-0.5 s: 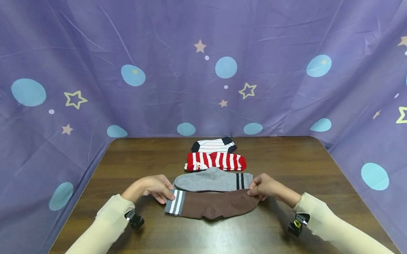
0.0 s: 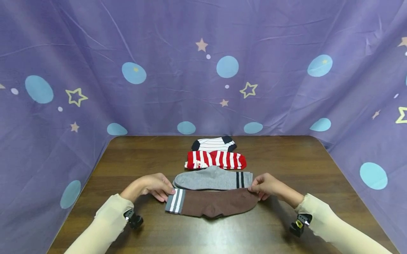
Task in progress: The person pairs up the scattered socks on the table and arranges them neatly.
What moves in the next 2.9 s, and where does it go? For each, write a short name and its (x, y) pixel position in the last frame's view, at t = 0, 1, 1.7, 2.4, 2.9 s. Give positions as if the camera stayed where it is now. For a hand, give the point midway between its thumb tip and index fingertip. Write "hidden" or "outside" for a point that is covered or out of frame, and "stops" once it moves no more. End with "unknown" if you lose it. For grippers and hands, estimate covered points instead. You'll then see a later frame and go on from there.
left hand: (170, 194) (171, 195) (171, 195) (171, 195) (171, 184)
right hand: (245, 191) (247, 198) (247, 196) (247, 196) (248, 179)

